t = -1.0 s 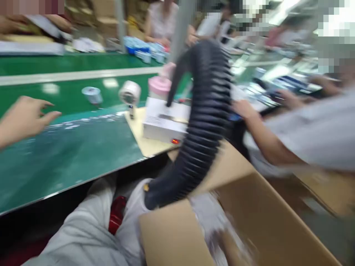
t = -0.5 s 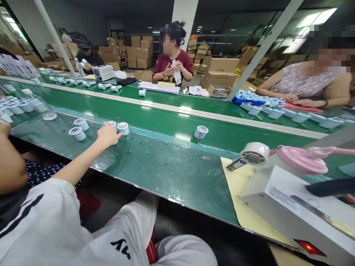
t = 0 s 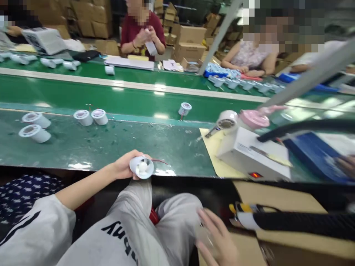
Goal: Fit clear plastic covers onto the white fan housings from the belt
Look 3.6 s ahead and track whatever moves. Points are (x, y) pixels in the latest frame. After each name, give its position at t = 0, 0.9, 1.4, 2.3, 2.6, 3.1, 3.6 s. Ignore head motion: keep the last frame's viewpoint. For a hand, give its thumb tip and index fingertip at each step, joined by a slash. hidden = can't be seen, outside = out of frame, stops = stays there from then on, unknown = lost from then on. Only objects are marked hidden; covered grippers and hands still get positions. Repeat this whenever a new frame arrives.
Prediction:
white fan housing with red wires: (142, 167) (176, 205) (178, 212) (178, 218) (178, 219) (178, 221) (179, 215)
clear plastic cover: hidden (191, 211) (191, 225) (191, 229) (190, 232) (191, 234) (190, 225)
left hand: (145, 154)/(148, 163) (175, 220)/(186, 197) (172, 233)/(191, 202) (168, 237)/(194, 210) (168, 239)/(194, 212) (169, 237)/(193, 216) (176, 231)/(189, 206)

